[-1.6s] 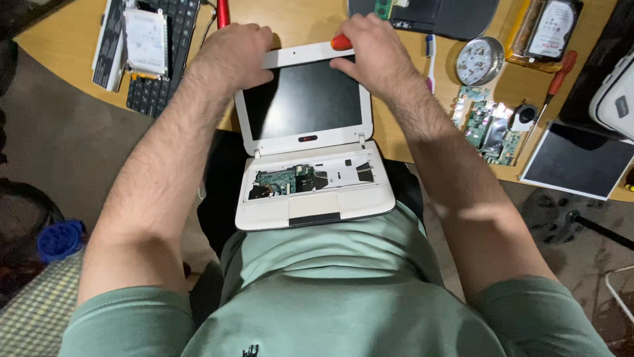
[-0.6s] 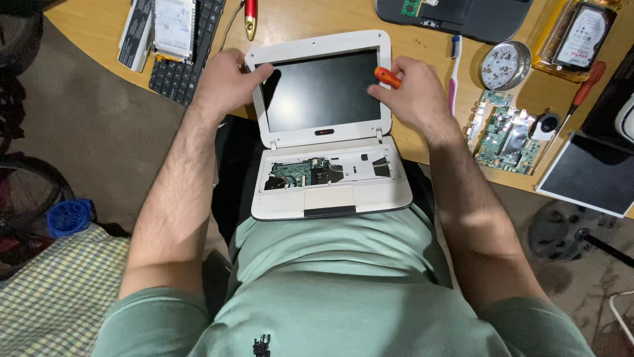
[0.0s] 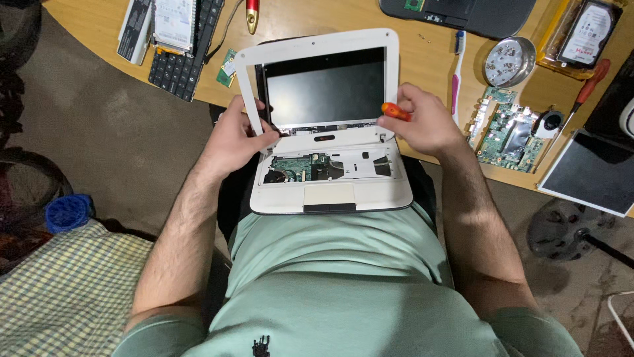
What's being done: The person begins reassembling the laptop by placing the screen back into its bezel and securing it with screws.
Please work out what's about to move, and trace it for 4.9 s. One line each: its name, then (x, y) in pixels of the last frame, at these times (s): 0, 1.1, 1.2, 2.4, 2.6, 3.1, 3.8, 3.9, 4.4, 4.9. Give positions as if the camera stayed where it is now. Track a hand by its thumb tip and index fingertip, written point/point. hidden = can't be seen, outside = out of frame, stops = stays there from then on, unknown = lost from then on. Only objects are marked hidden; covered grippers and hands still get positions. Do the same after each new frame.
small white laptop: (329, 139) (329, 137) (329, 137) (329, 137) (330, 136) (334, 133) (337, 133) (337, 133) (339, 129) (332, 130)
white screen bezel: (320, 89) outside outside outside stops
short orange-handled screwdriver: (395, 111) (426, 95) (425, 100) (427, 92) (437, 89) (278, 95) (269, 101) (268, 102) hidden hidden
left hand: (276, 137)/(262, 109) (254, 35)/(246, 23) (258, 23)/(250, 15) (257, 115)/(249, 96) (269, 132)/(261, 100) (274, 129)/(263, 91) (275, 126)/(265, 90) (275, 125)/(265, 90) (274, 120)/(269, 95) (269, 126)/(270, 119)
right hand: (385, 121)/(397, 110) (408, 95)/(406, 90) (407, 98)/(404, 95) (408, 92)/(408, 87) (427, 83)/(415, 86) (272, 113)/(266, 83) (264, 112)/(258, 98) (264, 113)/(259, 98) (256, 116)/(251, 111) (249, 118)/(245, 108)

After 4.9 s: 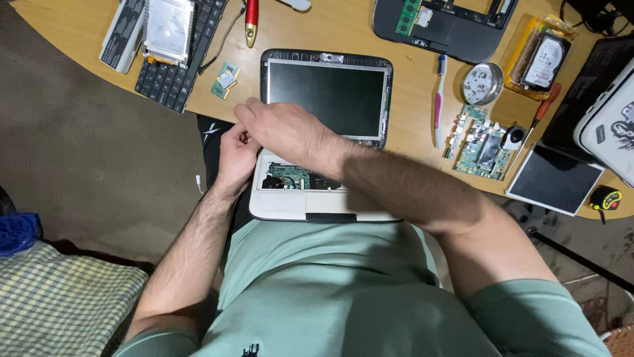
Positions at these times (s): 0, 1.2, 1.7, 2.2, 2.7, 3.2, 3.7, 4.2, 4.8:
short orange-handled screwdriver: hidden hidden hidden (278, 114) (279, 117) (279, 116) (278, 116) (294, 107) (320, 101)
left hand: (262, 136)/(263, 129) (273, 134)/(267, 113) (268, 135)/(264, 105) (269, 137)/(261, 101) (266, 137)/(260, 104) (267, 137)/(259, 102) (269, 136)/(260, 102) (269, 129)/(267, 118) (272, 119)/(276, 114)
right hand: (252, 128)/(249, 118) (257, 130)/(251, 121) (253, 133)/(249, 107) (270, 117)/(259, 106) (272, 123)/(261, 110) (271, 121)/(262, 109) (271, 122)/(263, 109) (282, 108)/(280, 94) (307, 100)/(308, 87)

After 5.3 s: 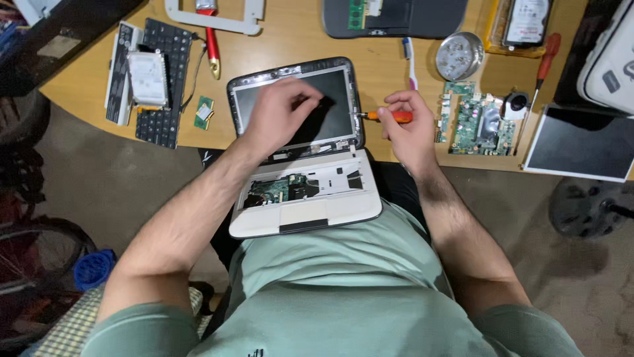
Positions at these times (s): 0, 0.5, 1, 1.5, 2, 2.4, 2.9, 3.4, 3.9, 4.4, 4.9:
short orange-handled screwdriver: (393, 116) (405, 127) (403, 128) (403, 129) (402, 128) (402, 129) (401, 128) (400, 128) (401, 129) (401, 129) (379, 64)
left hand: (313, 101)/(321, 97) (371, 75)/(378, 79) (373, 74)/(381, 68) (364, 76)/(373, 53) (363, 66)/(376, 56) (359, 74)/(381, 58) (361, 76)/(378, 58) (375, 66)/(374, 73) (367, 54)/(366, 53) (339, 134)/(336, 86) (352, 135)/(334, 69)
right hand: (382, 109)/(387, 99) (396, 120)/(401, 118) (393, 122)/(397, 120) (393, 122)/(396, 122) (392, 122)/(397, 121) (392, 122)/(397, 121) (391, 122)/(396, 121) (392, 122)/(396, 122) (392, 122)/(397, 121) (385, 125)/(394, 123) (366, 65)/(373, 57)

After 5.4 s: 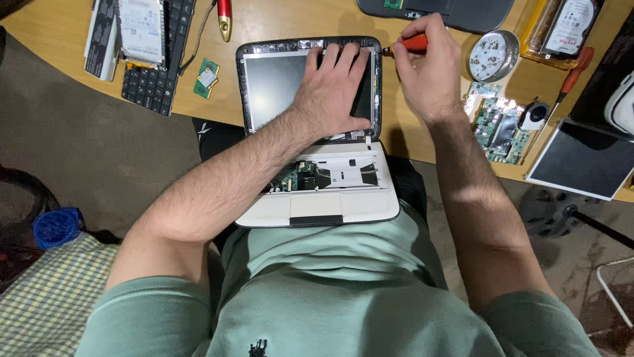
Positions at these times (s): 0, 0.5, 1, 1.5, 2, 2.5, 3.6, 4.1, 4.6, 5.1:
short orange-handled screwdriver: (410, 45) (399, 37) (397, 40) (395, 42) (393, 45) (404, 46) (398, 51) (401, 51) (403, 51) (406, 51)
right hand: (398, 41)/(406, 37) (377, 35)/(398, 32) (386, 40)/(380, 19) (376, 33)/(395, 22) (389, 50)/(380, 24) (387, 42)/(397, 32) (389, 53)/(394, 31) (388, 36)/(378, 24) (374, 42)/(391, 23) (404, 55)/(399, 40)

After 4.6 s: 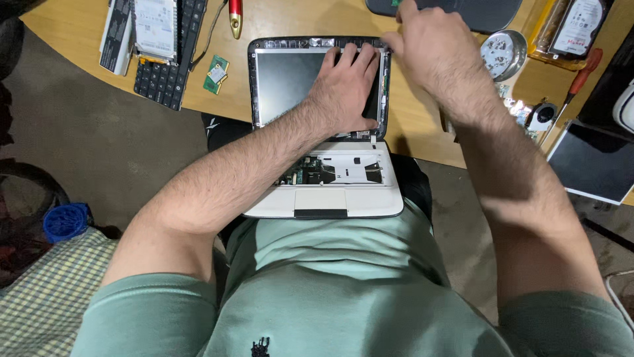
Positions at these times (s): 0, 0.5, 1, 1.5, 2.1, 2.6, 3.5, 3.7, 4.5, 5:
short orange-handled screwdriver: (411, 49) (413, 49) (433, 84) (431, 86) (426, 104) stops
left hand: (376, 127)/(373, 53) (375, 127)/(374, 52) (393, 72)/(388, 48) (405, 59)/(405, 60) (413, 52)/(405, 60) (403, 56)/(405, 54) (406, 44)/(400, 48) (406, 43)/(400, 46) (391, 38)/(391, 49) (384, 63)/(391, 50)
right hand: (381, 40)/(399, 21) (411, 53)/(407, 38) (424, 72)/(426, 74) (421, 74)/(424, 77) (419, 92)/(420, 96) stops

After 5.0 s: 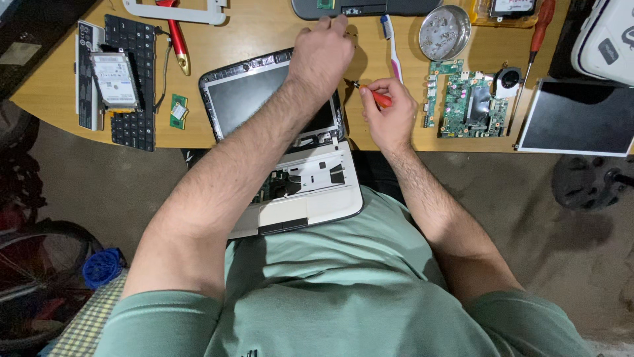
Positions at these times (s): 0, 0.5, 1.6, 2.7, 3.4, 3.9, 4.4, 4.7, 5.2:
short orange-handled screwdriver: (376, 97) (376, 97) (375, 98) (375, 98) (373, 113) (360, 118) (358, 122) (357, 122) hidden
left hand: (334, 64)/(338, 50) (344, 64)/(338, 43) (337, 59)/(342, 58) (264, 59)/(266, 46) (233, 151)/(200, 119) (234, 154)/(210, 120) stops
right hand: (365, 89)/(370, 90) (364, 89)/(369, 91) (363, 89)/(369, 90) (365, 90)/(369, 92) (353, 114)/(358, 106) (353, 119)/(351, 116) (353, 122)/(350, 121) (353, 122)/(349, 121) (331, 123)/(339, 122)

